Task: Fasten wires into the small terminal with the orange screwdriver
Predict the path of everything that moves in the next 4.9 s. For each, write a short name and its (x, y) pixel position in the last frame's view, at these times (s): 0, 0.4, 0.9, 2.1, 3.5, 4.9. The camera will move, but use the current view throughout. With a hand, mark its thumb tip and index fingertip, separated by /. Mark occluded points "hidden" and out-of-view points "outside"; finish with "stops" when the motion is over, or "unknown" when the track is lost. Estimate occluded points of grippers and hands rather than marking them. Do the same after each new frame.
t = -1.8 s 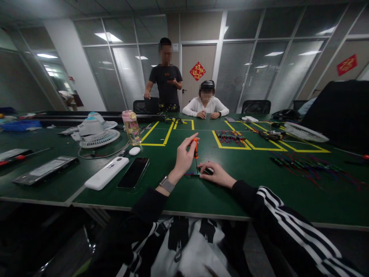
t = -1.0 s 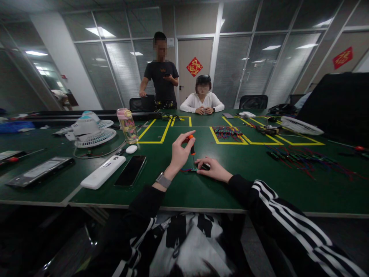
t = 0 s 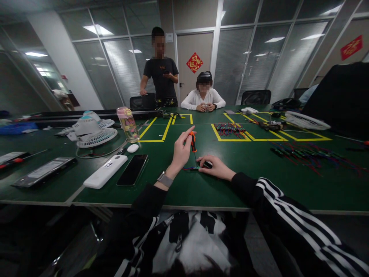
left hand: (192, 136)/(196, 127) (192, 135)/(196, 128) (192, 135)/(195, 128) (195, 137)/(195, 130) (196, 136)/(200, 130) (199, 138)/(200, 132)

